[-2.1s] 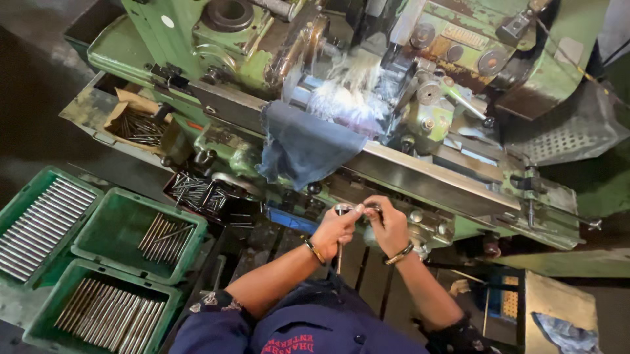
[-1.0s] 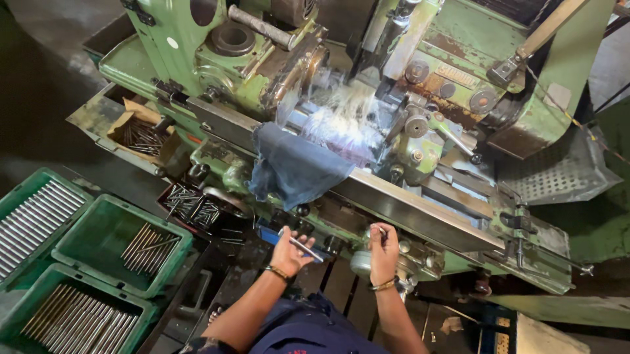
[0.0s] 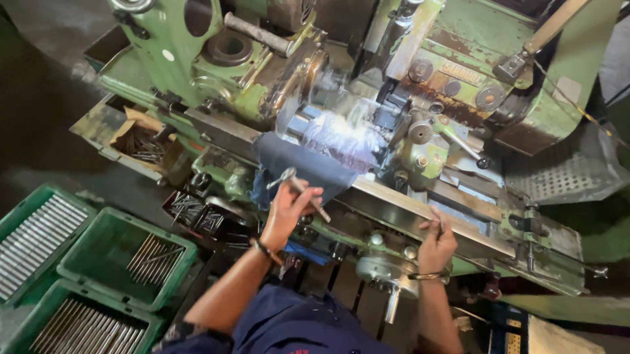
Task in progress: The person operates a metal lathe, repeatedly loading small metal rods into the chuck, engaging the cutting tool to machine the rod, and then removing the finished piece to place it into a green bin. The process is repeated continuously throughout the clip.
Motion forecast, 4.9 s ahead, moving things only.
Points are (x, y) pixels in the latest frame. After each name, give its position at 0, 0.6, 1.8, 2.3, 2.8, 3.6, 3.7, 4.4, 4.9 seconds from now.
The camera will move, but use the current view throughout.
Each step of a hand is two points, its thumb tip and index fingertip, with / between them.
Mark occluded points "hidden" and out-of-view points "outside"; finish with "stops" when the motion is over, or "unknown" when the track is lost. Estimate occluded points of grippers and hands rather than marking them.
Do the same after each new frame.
steel rod: (309, 199) (362, 99) (357, 102) (356, 102) (359, 102) (351, 95) (350, 96) (360, 98) (358, 96)
steel rod: hidden hidden hidden (361, 132) (362, 134) hidden hidden (350, 134) (349, 136)
metal drive dog clamp: (286, 175) (336, 86) (334, 90) (333, 92) (337, 92) (332, 89) (332, 89) (336, 91) (337, 89)
tailstock lever with black knob: (461, 144) (448, 148) (447, 150) (447, 149) (445, 150) (440, 148) (440, 149) (449, 144) (457, 142)
left hand: (307, 191)/(305, 183) (363, 103)/(364, 115) (358, 113)/(359, 119) (357, 113)/(358, 119) (356, 111)/(357, 117) (349, 107)/(349, 112) (348, 107)/(348, 112) (349, 109)/(350, 110) (349, 107)/(348, 106)
right hand: (435, 218)/(435, 207) (464, 159)/(467, 161) (461, 166)/(467, 164) (461, 164)/(466, 164) (461, 164)/(465, 164) (453, 167)/(457, 174) (454, 167)/(458, 173) (461, 165)/(464, 161) (509, 219)/(506, 210)

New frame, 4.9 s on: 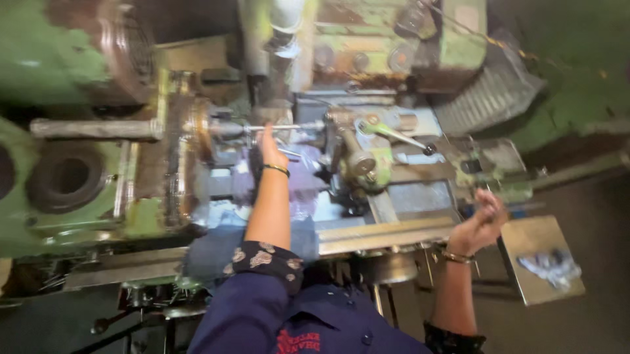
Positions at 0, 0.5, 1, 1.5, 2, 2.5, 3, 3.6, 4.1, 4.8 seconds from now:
steel rod: (285, 152) (309, 214) (281, 305) (274, 346) (280, 338) (328, 316) (320, 315) (311, 305) (263, 340) (286, 337)
metal drive dog clamp: hidden (289, 191) (253, 281) (245, 326) (255, 344) (303, 302) (300, 296) (297, 290) hidden hidden
flat metal snap gauge: hidden hidden hidden hidden (326, 257) (340, 297) (333, 299) (325, 296) (281, 336) (299, 337)
left hand: (270, 121)/(267, 118) (294, 183)/(292, 174) (256, 290)/(238, 272) (248, 331)/(241, 317) (239, 342)/(234, 326) (303, 303)/(305, 293) (310, 304)/(315, 301) (309, 287)/(308, 283) (239, 320)/(244, 317) (263, 312)/(267, 306)
right hand: (494, 206)/(485, 194) (420, 247)/(425, 234) (351, 259)/(341, 248) (323, 231)/(324, 213) (322, 259)/(328, 249) (340, 299)/(339, 285) (325, 302)/(323, 288) (316, 298)/(310, 288) (390, 270)/(391, 257) (394, 266)/(396, 252)

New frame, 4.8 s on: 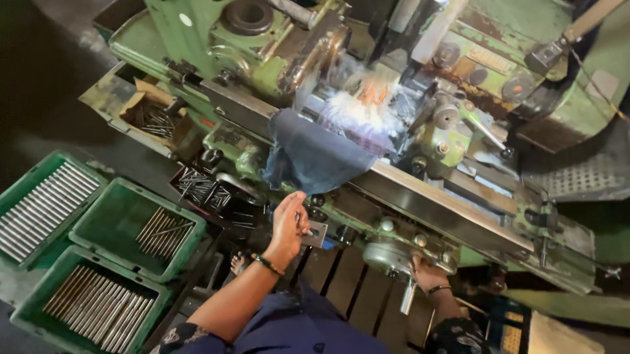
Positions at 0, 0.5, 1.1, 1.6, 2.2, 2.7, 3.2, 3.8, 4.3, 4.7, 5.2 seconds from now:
steel rod: (305, 227) (308, 228) (312, 231) (333, 222) (331, 255) (261, 253) (263, 247) (228, 203) (193, 199) (178, 184) (218, 215)
metal drive dog clamp: hidden hidden hidden (326, 211) (274, 223) (239, 232) (245, 220) (228, 202) (193, 199) (178, 183) (244, 184)
small hex key: hidden hidden hidden hidden hidden hidden (312, 214) (253, 199) (231, 199) (209, 180) (250, 215)
flat metal snap gauge: (314, 234) (321, 237) (324, 240) (348, 234) (329, 263) (368, 229) hidden hidden hidden hidden hidden
left hand: (300, 196)/(304, 197) (306, 198)/(310, 199) (309, 201)/(312, 202) (335, 208)/(336, 209) (331, 239)/(335, 247) (253, 231)/(243, 225) (256, 210)/(256, 215) (241, 194)/(233, 199) (209, 190)/(197, 197) (187, 169)/(189, 184) (217, 222)/(219, 221)
right hand: (408, 264)/(415, 256) (417, 256)/(424, 254) (427, 251)/(436, 259) (347, 232)/(346, 230) (332, 251)/(330, 261) (364, 212)/(362, 218) (314, 209)/(309, 207) (261, 189)/(252, 201) (230, 188)/(225, 198) (206, 181)/(210, 184) (252, 186)/(254, 189)

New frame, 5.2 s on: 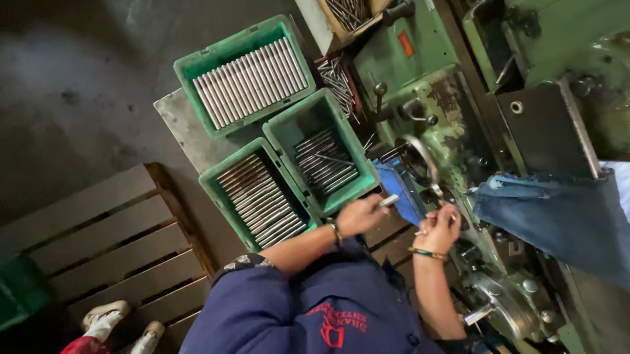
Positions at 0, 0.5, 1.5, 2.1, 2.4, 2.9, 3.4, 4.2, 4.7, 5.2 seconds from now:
steel rod: (387, 202) (328, 164) hidden hidden hidden hidden hidden hidden hidden hidden
steel rod: hidden hidden (254, 185) (342, 175) (461, 280) (527, 326) outside outside outside (473, 325)
metal drive dog clamp: (437, 194) (436, 221) (415, 199) (441, 231) (510, 276) (531, 329) outside outside outside (486, 298)
small hex key: (423, 232) (464, 241) (439, 223) (470, 251) (535, 308) (534, 350) outside outside outside outside
left hand: (385, 212)/(382, 205) (339, 167)/(341, 159) (251, 193)/(249, 191) (351, 183)/(342, 187) (503, 237)/(507, 252) (542, 303)/(536, 324) outside outside outside (499, 300)/(495, 304)
right hand: (448, 208)/(444, 207) (451, 235)/(447, 233) (435, 209)/(431, 205) (465, 245)/(457, 238) (533, 296)/(523, 286) (534, 343)/(535, 335) outside outside outside outside

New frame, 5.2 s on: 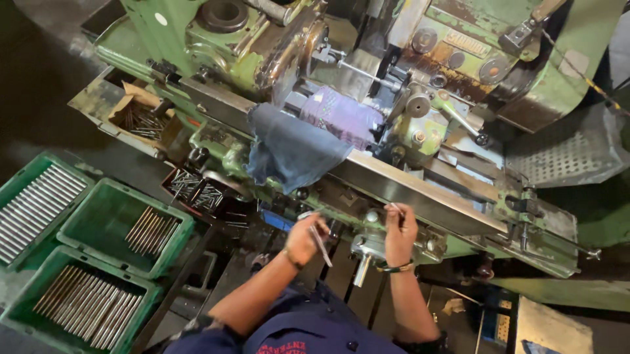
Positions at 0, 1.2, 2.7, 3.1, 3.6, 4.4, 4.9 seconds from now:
steel rod: (358, 71) (361, 86) (351, 113) (352, 111) (347, 117) (257, 170) (250, 222)
steel rod: (320, 243) (352, 64) (350, 65) (353, 66) (351, 65) (351, 65) hidden
metal drive dog clamp: (341, 60) (340, 80) hidden hidden hidden (231, 156) (231, 206)
metal drive dog clamp: (308, 216) (332, 58) (332, 57) (335, 59) (332, 57) (332, 57) hidden
tailstock lever with black knob: (460, 120) (443, 132) (441, 119) (447, 115) (450, 102) stops
left hand: (316, 210)/(320, 216) (355, 79)/(357, 84) (347, 89)/(350, 92) (346, 89)/(349, 92) (340, 85)/(342, 89) (235, 148)/(228, 145) (225, 200)/(227, 201)
right hand: (391, 209)/(388, 208) (455, 148)/(460, 151) (453, 147)/(458, 154) (460, 147)/(465, 137) (490, 216)/(490, 209) (411, 228)/(413, 217) (350, 198)/(348, 190)

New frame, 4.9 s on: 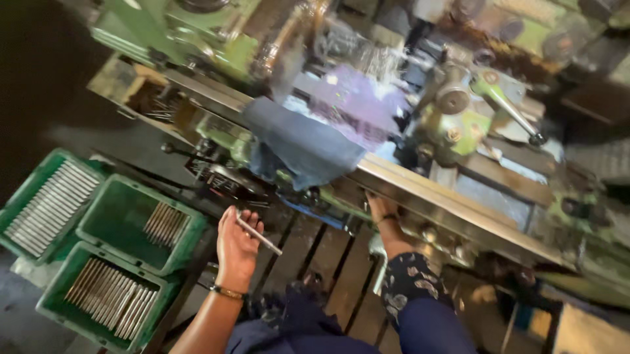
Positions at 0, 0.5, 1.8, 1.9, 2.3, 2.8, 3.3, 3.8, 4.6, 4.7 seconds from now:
steel rod: (258, 235) (252, 227) (206, 194) (201, 190) (186, 183) (206, 198) (198, 189) (237, 229) (194, 186) (183, 188)
metal drive dog clamp: (238, 217) (226, 223) hidden hidden hidden hidden (158, 174) (208, 215) (194, 184) (184, 186)
flat metal snap gauge: hidden (359, 208) (227, 193) (218, 192) (205, 199) (235, 187) (317, 214) hidden hidden hidden
left hand: (230, 212)/(233, 211) (215, 213)/(222, 218) (179, 171)/(190, 164) (176, 172)/(189, 164) (152, 165)/(160, 160) (181, 171)/(191, 168) (161, 170)/(166, 179) (217, 210)/(202, 207) (208, 175)/(195, 182) (199, 178)/(185, 183)
right hand: (371, 191)/(369, 182) (356, 203)/(362, 194) (223, 193)/(225, 175) (214, 192)/(216, 174) (201, 202)/(205, 183) (232, 191)/(236, 175) (315, 210)/(315, 206) (364, 184)/(362, 188) (222, 166)/(221, 182) (211, 172)/(213, 187)

